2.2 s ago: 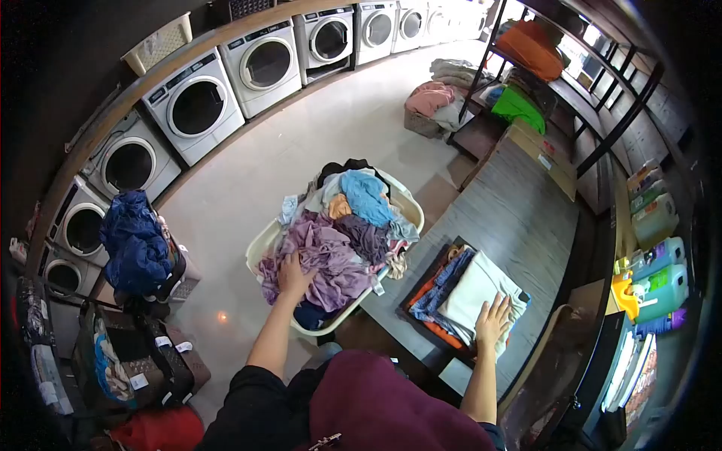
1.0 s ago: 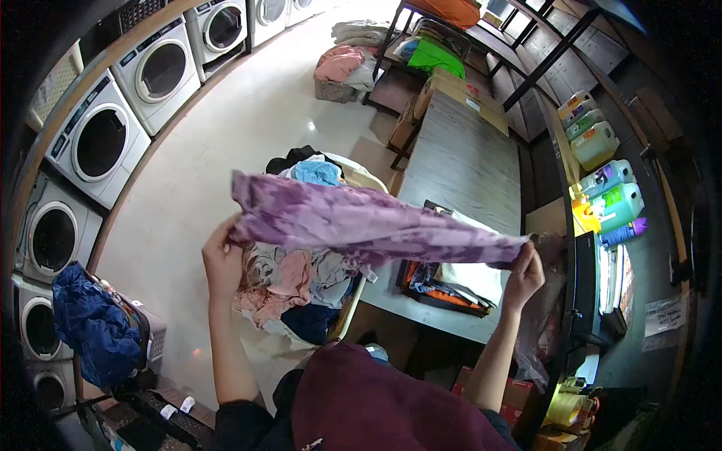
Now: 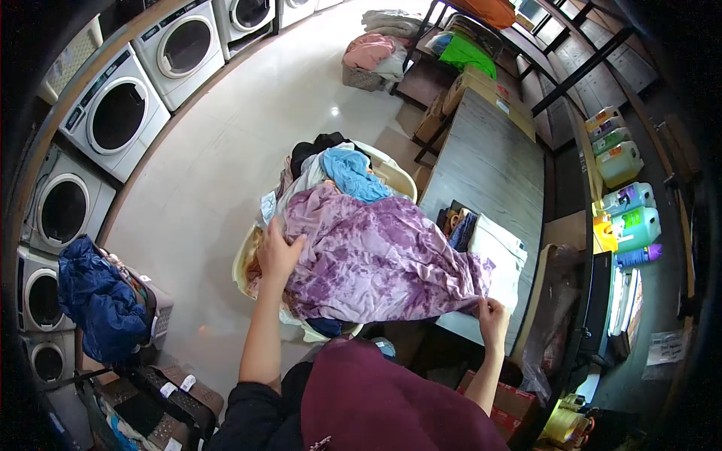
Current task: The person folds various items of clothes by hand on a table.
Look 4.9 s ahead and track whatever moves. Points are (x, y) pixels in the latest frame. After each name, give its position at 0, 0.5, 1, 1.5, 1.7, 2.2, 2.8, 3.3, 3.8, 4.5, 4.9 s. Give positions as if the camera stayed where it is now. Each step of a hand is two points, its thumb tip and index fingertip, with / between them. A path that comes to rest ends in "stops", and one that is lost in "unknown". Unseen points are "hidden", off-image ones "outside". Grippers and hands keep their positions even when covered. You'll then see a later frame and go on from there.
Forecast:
purple tie-dye garment: (378, 259) (392, 262) (403, 281) (487, 288) (503, 289) (497, 301) (523, 295) (513, 267) (432, 269) (503, 291) (448, 278)
left hand: (294, 231)/(285, 230) (400, 305)/(403, 298) (372, 293)/(367, 266) (434, 289)/(431, 242) (445, 293)/(432, 251) (465, 283)/(469, 257) (432, 217)/(442, 206) (426, 351)/(431, 330) (429, 294)/(420, 276) (522, 324)/(519, 324) (389, 322)/(388, 312)
right hand: (483, 300)/(485, 308) (408, 279)/(398, 278) (457, 261)/(443, 263) (576, 268)/(569, 264) (583, 287)/(578, 281) (562, 296)/(555, 291) (593, 284)/(587, 282) (606, 243)/(601, 236) (533, 288)/(532, 284) (468, 284)/(468, 270) (470, 252)/(471, 244)

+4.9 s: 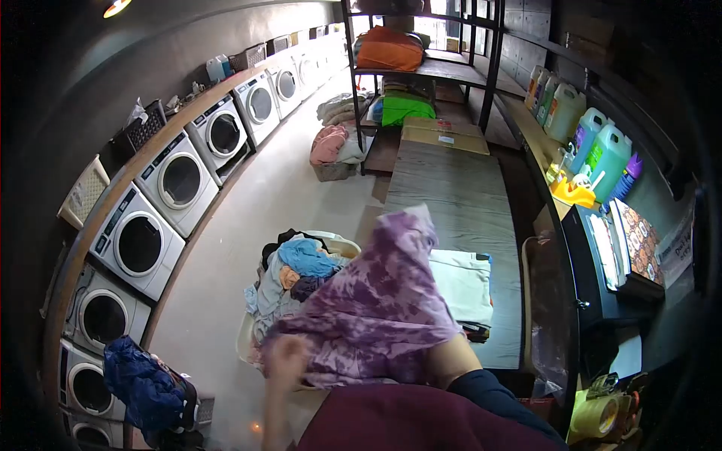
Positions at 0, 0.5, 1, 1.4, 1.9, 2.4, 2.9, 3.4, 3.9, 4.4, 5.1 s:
purple tie-dye garment: (372, 310) (363, 265) (388, 299) (348, 331) (363, 333) (383, 238) (378, 294) (346, 299) (326, 238) (378, 280) (385, 303)
left hand: (306, 347)/(304, 341) (282, 280)/(289, 278) (292, 300)/(299, 297) (257, 309)/(261, 307) (329, 348)/(335, 340) (184, 165)/(194, 159) (301, 324)/(287, 312) (325, 342)/(328, 334) (164, 229)/(160, 215) (177, 332)/(178, 326) (312, 368)/(292, 361)
right hand: (404, 283)/(407, 277) (433, 249)/(429, 244) (480, 274)/(476, 269) (414, 318)/(411, 310) (506, 209)/(496, 214) (628, 223)/(621, 217) (448, 337)/(444, 335) (380, 330)/(363, 296) (484, 170)/(484, 169) (524, 281)/(521, 277) (447, 317)/(455, 315)

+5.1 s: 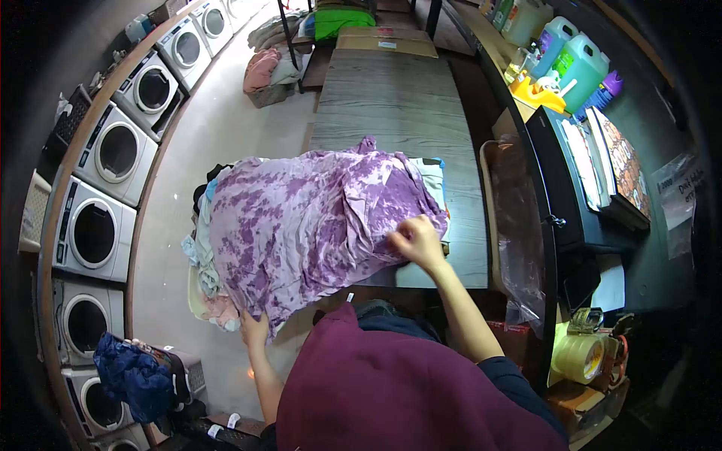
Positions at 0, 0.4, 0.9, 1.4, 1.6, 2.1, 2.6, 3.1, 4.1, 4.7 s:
purple tie-dye garment: (322, 225) (305, 231) (303, 231) (305, 228) (288, 224) (246, 199) (211, 215) (202, 113) (225, 211) (217, 180)
left hand: (263, 312)/(243, 308) (261, 325)/(241, 323) (250, 300)/(240, 303) (237, 311)/(242, 313) (195, 291)/(204, 289) (123, 239)/(114, 220) (73, 282)/(60, 260) (38, 160)/(43, 135) (88, 177)/(93, 165) (87, 251)/(92, 240)
right hand: (393, 235)/(403, 232) (377, 239)/(377, 237) (412, 254)/(406, 246) (410, 279)/(411, 271) (421, 226)/(419, 224) (459, 180)/(453, 168) (455, 210)/(458, 177) (505, 21)/(506, 16) (383, 187)/(377, 163) (528, 155)/(526, 140)

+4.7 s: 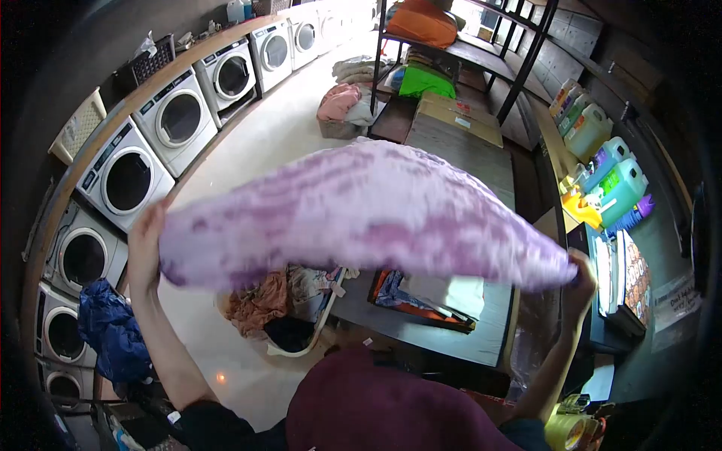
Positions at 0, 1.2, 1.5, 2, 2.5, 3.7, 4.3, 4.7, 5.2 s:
purple tie-dye garment: (367, 220) (391, 265) (391, 259) (384, 206) (377, 272) (359, 261) (370, 260) (372, 284) (372, 292)
left hand: (161, 208)/(168, 199) (335, 288)/(322, 286) (298, 226)/(293, 233) (246, 180)/(225, 196) (262, 284)/(250, 296) (294, 217)/(286, 213) (289, 215)/(286, 210) (264, 312)/(267, 306) (282, 267)/(271, 270)
right hand: (569, 267)/(572, 256) (504, 281)/(501, 282) (527, 247)/(524, 254) (535, 217)/(538, 212) (508, 284)/(510, 276) (440, 228)/(442, 226) (467, 222)/(465, 214) (484, 288)/(486, 267) (447, 268)/(454, 252)

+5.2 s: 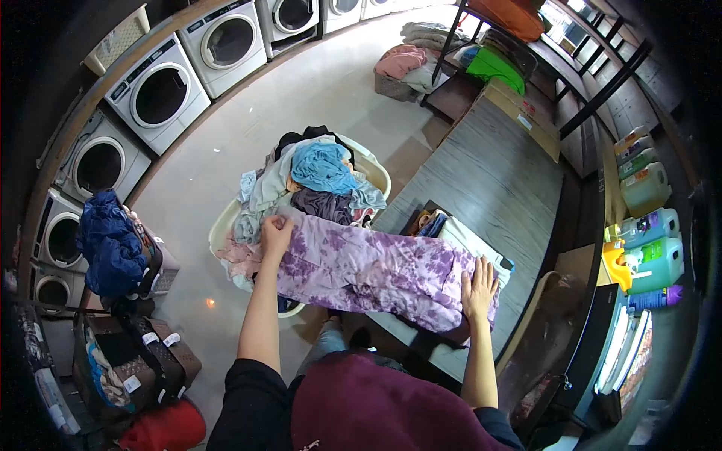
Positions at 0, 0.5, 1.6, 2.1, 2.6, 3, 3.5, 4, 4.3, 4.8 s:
purple tie-dye garment: (378, 274) (385, 274) (382, 275) (367, 270) (315, 264) (327, 263) (331, 262) (360, 257) (451, 243) (457, 272)
left hand: (289, 218)/(277, 218) (262, 212)/(263, 214) (365, 263)/(359, 235) (401, 269)/(391, 241) (345, 267)/(360, 260) (360, 267)/(379, 263) (336, 315)/(350, 331) (345, 236)/(368, 237) (410, 218)/(430, 221) (417, 249)/(417, 242)
right hand: (466, 275)/(479, 260) (515, 290)/(518, 278) (504, 281)/(506, 269) (480, 283)/(488, 281) (335, 219)/(341, 209) (389, 249)/(383, 255) (386, 233)/(379, 242) (409, 330)/(386, 313) (527, 315)/(519, 298) (494, 318)/(492, 323)

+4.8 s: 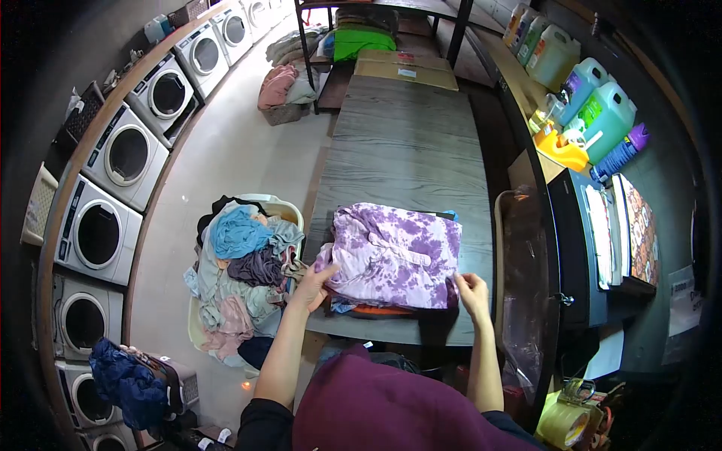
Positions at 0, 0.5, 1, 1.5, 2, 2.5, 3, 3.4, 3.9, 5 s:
navy blue garment: (255, 352) (255, 352) (255, 352) (255, 352) (255, 352) (255, 352) (255, 352) (255, 352) (269, 350) (252, 327)
left hand: (333, 262)/(337, 253) (324, 273)/(329, 286) (340, 277)/(331, 265) (379, 248)/(365, 219) (392, 244)/(378, 217) (388, 277)/(376, 244) (303, 326)/(276, 306) (278, 354)/(246, 338) (264, 344)/(238, 319) (216, 303)/(194, 297)
right hand: (456, 276)/(460, 280) (456, 270)/(463, 270) (457, 243)/(467, 237) (443, 226)/(456, 213) (407, 237)/(421, 220) (429, 289)/(442, 268) (387, 302)/(396, 276) stops

